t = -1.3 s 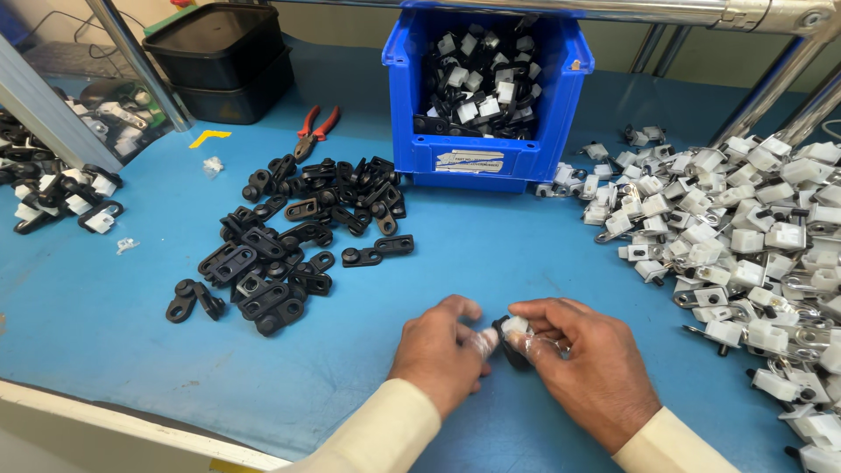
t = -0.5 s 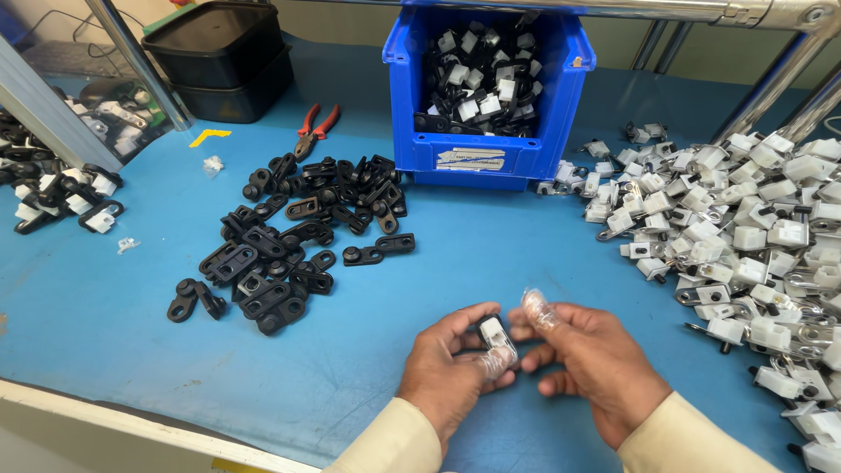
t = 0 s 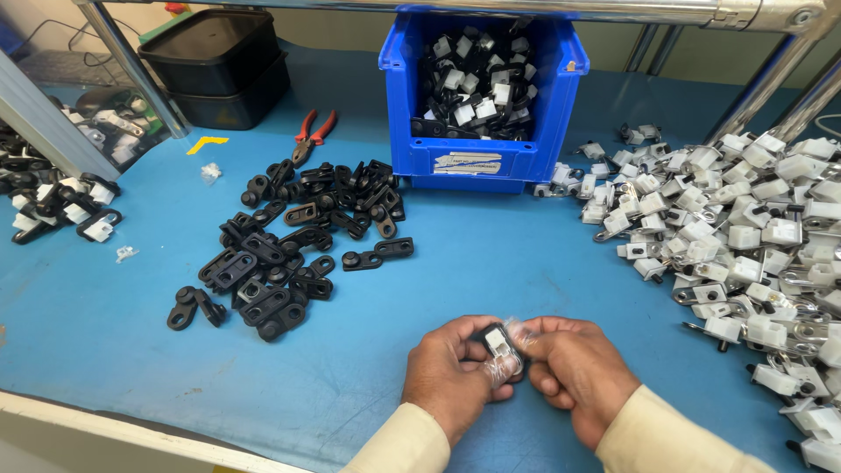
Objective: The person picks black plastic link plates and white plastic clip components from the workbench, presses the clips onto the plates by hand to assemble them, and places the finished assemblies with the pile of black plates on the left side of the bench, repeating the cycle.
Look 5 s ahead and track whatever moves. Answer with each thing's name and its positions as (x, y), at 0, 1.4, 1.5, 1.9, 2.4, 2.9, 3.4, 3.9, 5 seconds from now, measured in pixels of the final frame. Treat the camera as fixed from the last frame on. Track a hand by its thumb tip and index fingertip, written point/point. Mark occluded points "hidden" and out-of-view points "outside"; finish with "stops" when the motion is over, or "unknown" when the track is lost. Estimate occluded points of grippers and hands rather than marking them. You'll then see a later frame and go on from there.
black plastic link plate: (499, 349) (501, 351) (502, 344) (502, 328) (504, 332) (503, 333) (512, 348) (507, 340) (498, 337)
white plastic clip with metal tab: (498, 343) (495, 350) (498, 345) (502, 325) (504, 331) (502, 330) (518, 348) (511, 340) (493, 333)
left hand: (509, 360)/(505, 330) (509, 356)/(499, 333) (510, 353)/(504, 333) (504, 330)/(505, 340) (505, 341)/(502, 346) (498, 335)/(499, 345) (522, 351)/(510, 357) (512, 339)/(501, 354) (496, 329)/(493, 346)
right hand: (518, 335)/(514, 342) (525, 332)/(516, 337) (528, 316)/(518, 329) (524, 323)/(518, 341) (530, 320)/(516, 336) (523, 337)/(512, 344) (527, 321)/(524, 345) (518, 318)/(513, 337) (533, 336)/(524, 348)

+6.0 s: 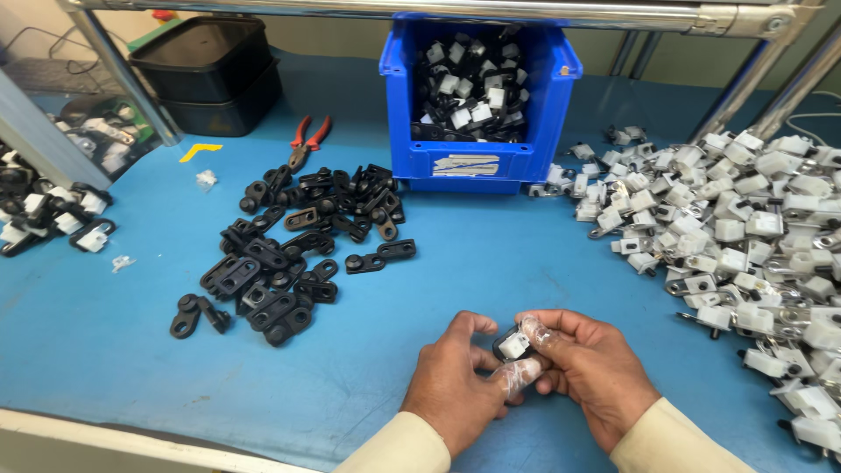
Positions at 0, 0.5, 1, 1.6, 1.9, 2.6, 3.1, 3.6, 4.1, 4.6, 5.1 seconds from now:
black plastic link plate: (514, 347) (514, 193) hidden hidden hidden hidden hidden hidden hidden hidden hidden
white plastic clip with metal tab: (514, 346) (502, 192) hidden hidden hidden hidden hidden hidden hidden hidden hidden
black plastic link plate: (397, 250) (397, 250) (403, 246) (470, 320) (470, 320) (476, 319) (479, 359) (480, 362) (508, 353) (499, 358) (504, 350)
black plastic link plate: (365, 263) (365, 263) (393, 285) (428, 314) (429, 315) (421, 313) stops
white plastic clip with metal tab: hidden hidden hidden (573, 298) (573, 298) (543, 309) (526, 327) (526, 332) (517, 328) (509, 343) (505, 338)
white plastic clip with metal tab: hidden hidden hidden (624, 321) (623, 338) stops
left hand: (523, 365)/(497, 337) (433, 331)/(431, 324) (395, 269)/(400, 236) (407, 341)/(415, 294) (427, 330)/(436, 285) (472, 321)/(478, 303) (478, 341)/(458, 336) (466, 343)/(453, 339) (491, 340)/(481, 334) (480, 338)/(480, 353) (486, 313)/(485, 333)
right hand: (533, 328)/(517, 328) (543, 207)/(527, 193) (658, 226)/(683, 188) (635, 298)/(628, 278) (630, 297)/(623, 278) (524, 323)/(524, 297) (510, 333)/(509, 301) (522, 335)/(531, 303) (515, 338)/(520, 315) (515, 360)/(517, 327) (504, 342)/(512, 320)

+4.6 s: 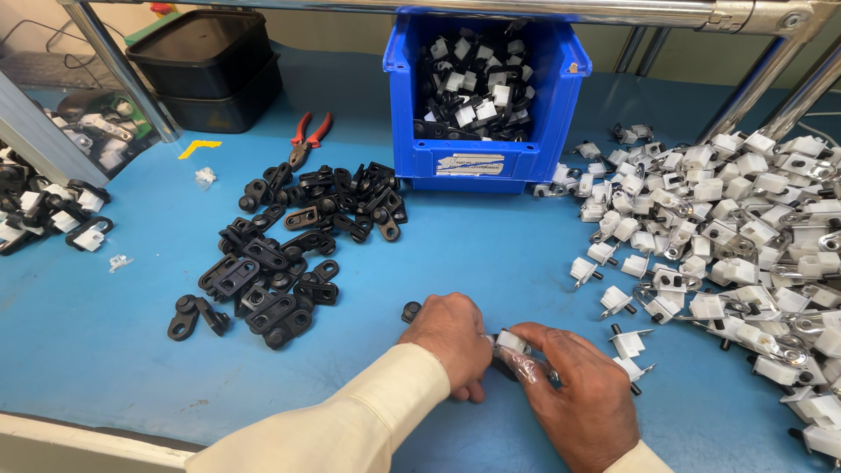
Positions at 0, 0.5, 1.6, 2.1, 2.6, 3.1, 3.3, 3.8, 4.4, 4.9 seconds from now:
black plastic link plate: (502, 360) (507, 352) (505, 339) (510, 327) (496, 335) (504, 347) (501, 344) (504, 348) (501, 347) (497, 340)
white plastic clip with metal tab: (513, 344) (508, 339) (512, 324) (520, 318) (497, 328) (500, 339) (499, 337) (503, 341) (500, 341) (496, 335)
left hand: (483, 339)/(482, 355) (489, 315)/(488, 334) (489, 334)/(492, 347) (508, 339)/(501, 300) (496, 349)/(493, 308) (502, 359)/(501, 322) (502, 358)/(496, 321) (505, 361)/(501, 325) (504, 362)/(500, 329) (501, 355)/(492, 328)
right hand: (519, 362)/(521, 329) (507, 344)/(515, 321) (515, 329)/(509, 302) (520, 321)/(514, 303) (528, 302)/(512, 323) (511, 327)/(515, 340) (520, 314)/(515, 340) (522, 327)/(514, 343) (517, 345)/(512, 350) (520, 333)/(512, 350)

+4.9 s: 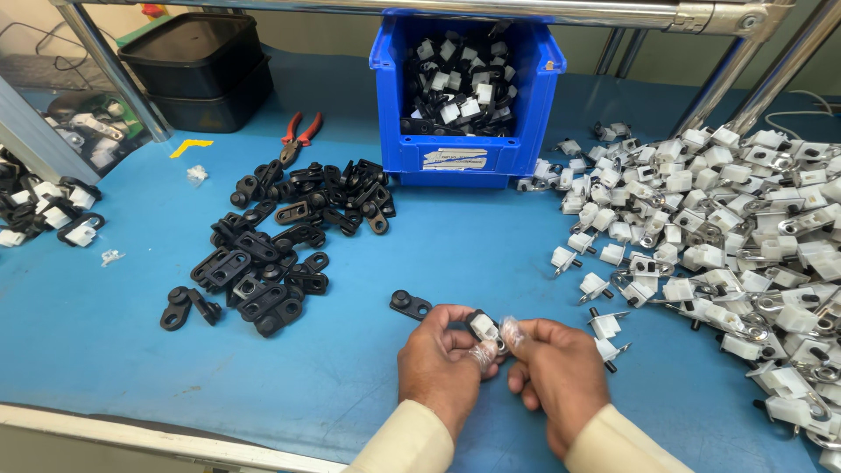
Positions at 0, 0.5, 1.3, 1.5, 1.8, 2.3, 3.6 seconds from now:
black plastic link plate: (485, 331) (477, 324) (496, 319) (495, 320) (494, 323) (506, 335) (501, 332)
white plastic clip with metal tab: (484, 327) (474, 321) (496, 314) (495, 314) (494, 317) (506, 331) (501, 329)
left hand: (489, 345)/(480, 319) (482, 331)/(465, 318) (483, 318)/(493, 326) (494, 322)/(491, 329) (491, 320)/(490, 331) (506, 337)/(496, 344) (498, 333)/(492, 343)
right hand: (507, 324)/(499, 341) (506, 325)/(493, 332) (524, 313)/(512, 324) (511, 318)/(503, 323) (524, 301)/(505, 327) (523, 291)/(513, 318) (535, 326)/(522, 312)

